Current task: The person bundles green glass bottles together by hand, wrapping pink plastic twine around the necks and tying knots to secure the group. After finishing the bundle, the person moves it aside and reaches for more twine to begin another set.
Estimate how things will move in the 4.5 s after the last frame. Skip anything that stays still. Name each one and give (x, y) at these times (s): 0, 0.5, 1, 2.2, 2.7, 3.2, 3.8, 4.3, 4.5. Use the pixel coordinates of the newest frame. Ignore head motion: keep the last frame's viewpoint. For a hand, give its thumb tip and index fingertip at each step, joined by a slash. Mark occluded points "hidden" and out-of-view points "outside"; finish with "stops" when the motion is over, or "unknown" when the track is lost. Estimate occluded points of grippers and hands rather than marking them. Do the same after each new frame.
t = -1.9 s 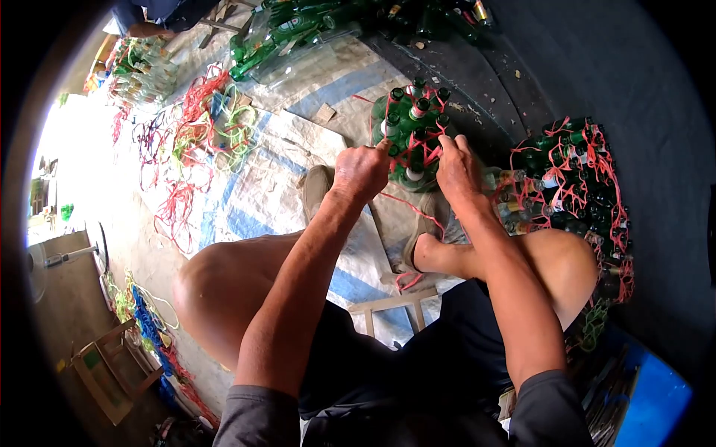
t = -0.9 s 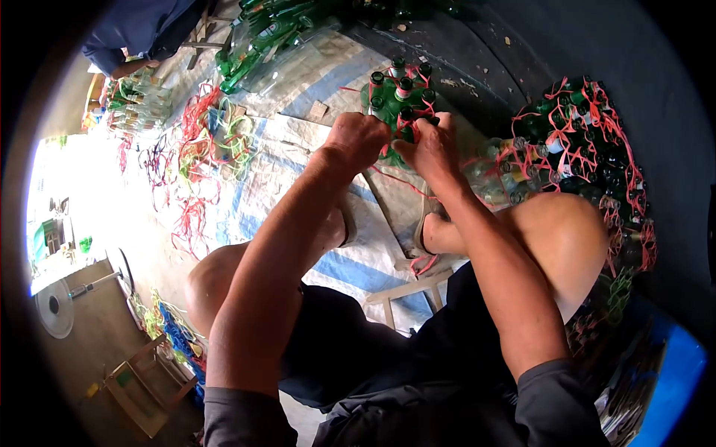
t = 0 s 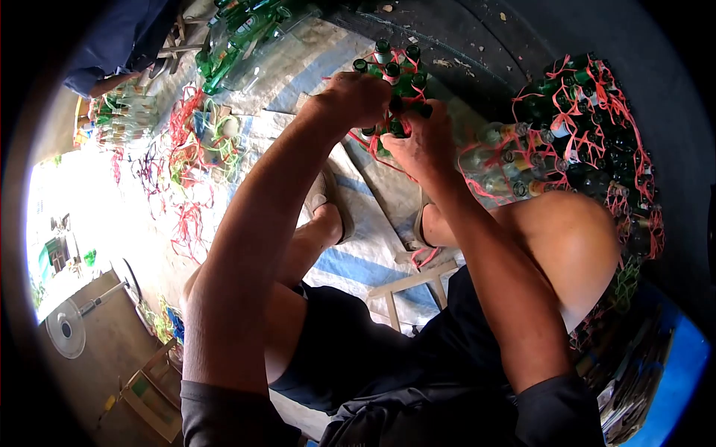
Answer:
bundle of green glass bottles: (393, 94) (388, 97) (384, 97) (372, 105) (375, 102) (376, 101) (370, 105) stops
pink plastic twine strand: (376, 156) (378, 160) (375, 172) (377, 183) (373, 181) (376, 181) (372, 178) (373, 117) (377, 114)
left hand: (373, 113)/(372, 110) (368, 118)/(360, 115) (355, 121)/(352, 118) (352, 124)/(348, 126) (361, 121)/(356, 124) (365, 117)/(360, 125) stops
right hand: (390, 131)/(399, 113) (387, 136)/(397, 112) (387, 136)/(404, 125) (374, 96)/(364, 99) (376, 119)/(361, 116) (379, 119)/(369, 117) (379, 111)/(381, 107) (390, 105)/(396, 98) (393, 105)/(408, 101)

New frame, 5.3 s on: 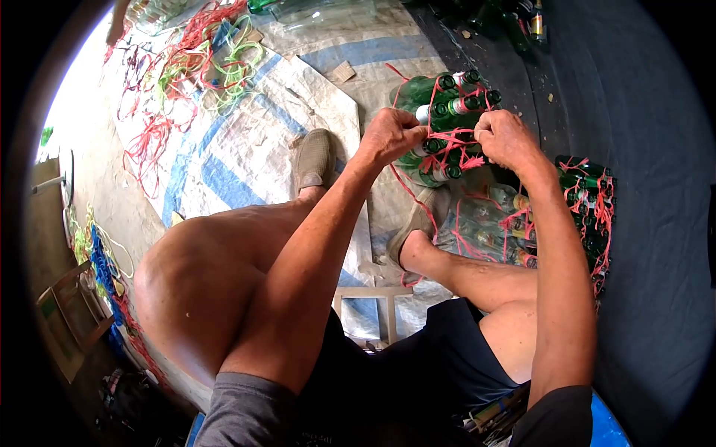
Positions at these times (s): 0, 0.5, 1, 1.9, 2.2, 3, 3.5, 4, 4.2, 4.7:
bundle of green glass bottles: (441, 126) (441, 126) (447, 125) (458, 126) (458, 125) (456, 127) (452, 133) stops
pink plastic twine strand: (451, 133) (446, 131) (437, 130) (402, 158) (405, 157) (437, 190) (444, 202) (434, 201) (427, 195) (425, 193)
left hand: (425, 131)/(420, 133) (420, 130)/(414, 132) (419, 114)/(414, 111) (423, 112)/(445, 102) (429, 112)/(444, 103) (425, 137)/(427, 130) (438, 154)/(436, 141) (429, 154)/(429, 137) (423, 150)/(424, 134) (420, 156)/(417, 152)
right hand: (485, 131)/(482, 137) (476, 127)/(478, 128) (451, 159)/(460, 160) (441, 167)/(452, 163) (439, 172)/(452, 167) (483, 175)/(481, 159) (485, 178)/(483, 161) (454, 163)/(472, 141) (447, 160)/(468, 147) (448, 156)/(466, 145)

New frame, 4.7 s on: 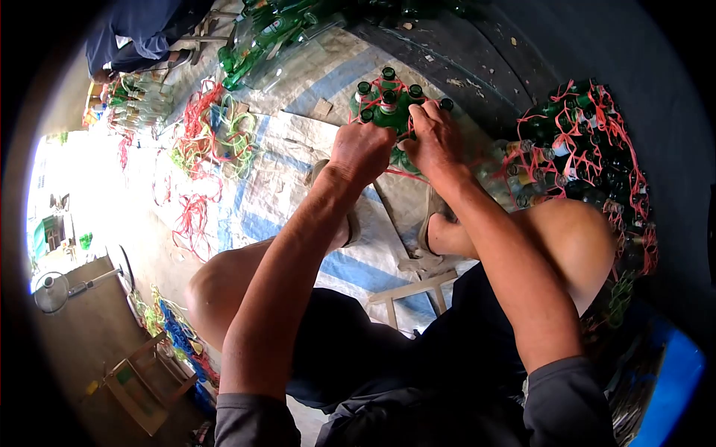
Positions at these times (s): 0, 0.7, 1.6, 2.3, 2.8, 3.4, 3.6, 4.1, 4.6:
bundle of green glass bottles: (396, 117) (408, 115) (398, 116) (392, 119) (385, 120) (386, 123) (388, 122) (383, 123) (381, 124)
pink plastic twine strand: (403, 174) (389, 161) (394, 171) (394, 177) (394, 177) (396, 177) (399, 177) (399, 180) (388, 117)
left hand: (384, 146)/(380, 145) (398, 115)/(392, 116) (378, 121)/(377, 123) (375, 135)/(373, 136) (372, 138)/(372, 138) (375, 130)/(372, 138) (375, 129)/(374, 141) (376, 126)/(376, 138) (378, 126)/(381, 136)
right hand: (409, 136)/(415, 120) (407, 136)/(413, 117) (407, 139)/(415, 107) (402, 141)/(410, 107) (404, 126)/(403, 106) (402, 127)/(375, 129) (402, 124)/(374, 125) (394, 116)/(385, 116) (397, 102)/(401, 94)

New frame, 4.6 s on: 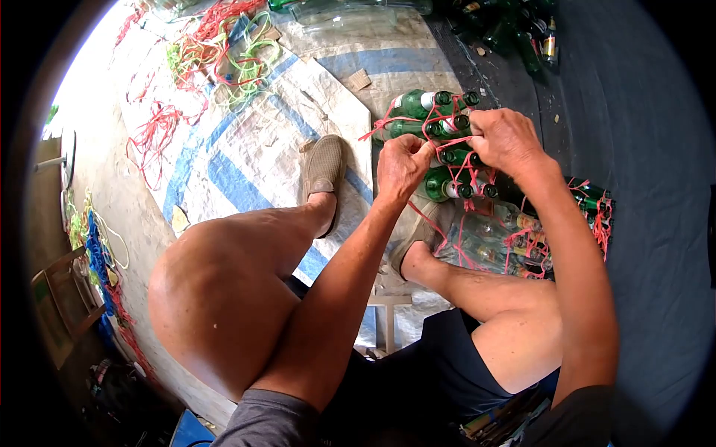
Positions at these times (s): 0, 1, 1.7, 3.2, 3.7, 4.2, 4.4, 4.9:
bundle of green glass bottles: (440, 145) (441, 144) (435, 144) (444, 148) (432, 161) stops
pink plastic twine strand: (451, 143) (449, 130) (447, 133) (416, 218) (402, 243) (400, 251) (408, 257) (422, 270)
left hand: (434, 144)/(424, 152) (432, 144)/(429, 151) (425, 146)/(420, 147) (426, 158)/(428, 142) (412, 196)/(412, 180) (415, 206)/(408, 188) (416, 211)/(407, 202) (414, 218)/(410, 217)
right hand: (474, 139)/(483, 134) (469, 108)/(467, 105) (479, 125)/(480, 125) (463, 196)/(474, 187) (471, 204)/(476, 191) (468, 195)/(470, 180) (464, 196)/(470, 179) (446, 220)/(455, 218)

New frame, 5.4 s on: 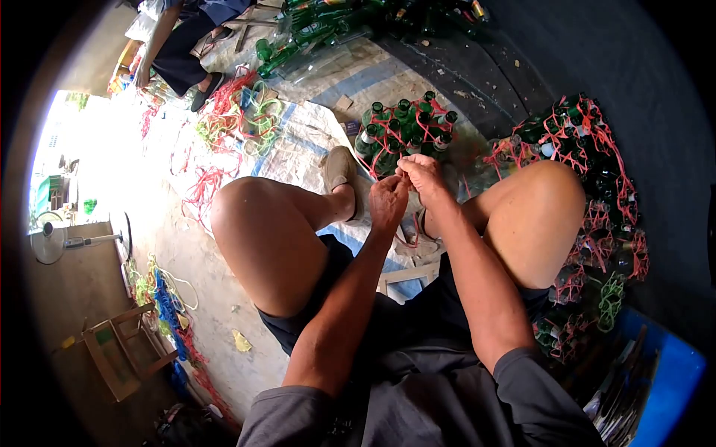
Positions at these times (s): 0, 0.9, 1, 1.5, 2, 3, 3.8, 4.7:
pink plastic twine strand: (404, 179) (406, 158) (406, 157) (406, 152) (407, 150) (407, 129) (403, 135) (399, 134)
left hand: (402, 180)/(405, 185) (398, 153)/(404, 141) (397, 152)/(403, 140) (398, 151)/(403, 147) (400, 147)/(400, 148) (400, 140)/(397, 141) (398, 141)/(394, 139) (396, 139)/(392, 137)
right hand: (401, 160)/(398, 165) (406, 160)/(404, 160) (407, 160)/(406, 159) (412, 158)/(406, 159) (406, 147)/(407, 157) (411, 130)/(416, 135) (398, 126)/(400, 125) (401, 133)/(399, 133)

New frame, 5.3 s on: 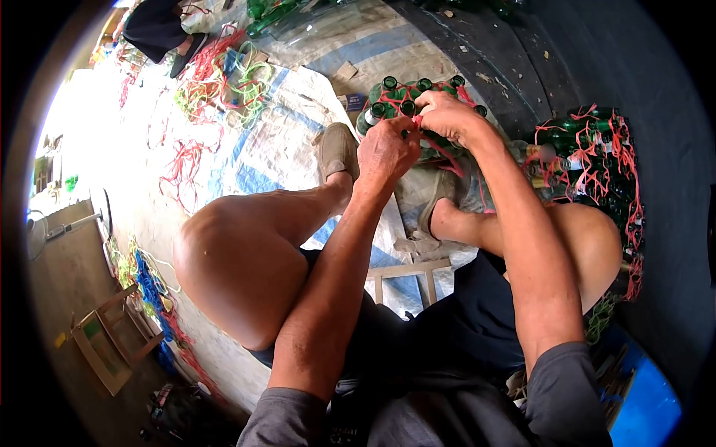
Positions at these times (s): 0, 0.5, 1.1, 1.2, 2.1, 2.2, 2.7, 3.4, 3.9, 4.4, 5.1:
right hand: (417, 124)/(416, 107) (416, 120)/(418, 106) (425, 120)/(422, 110) (426, 121)/(424, 112) (426, 129)/(421, 123) stops

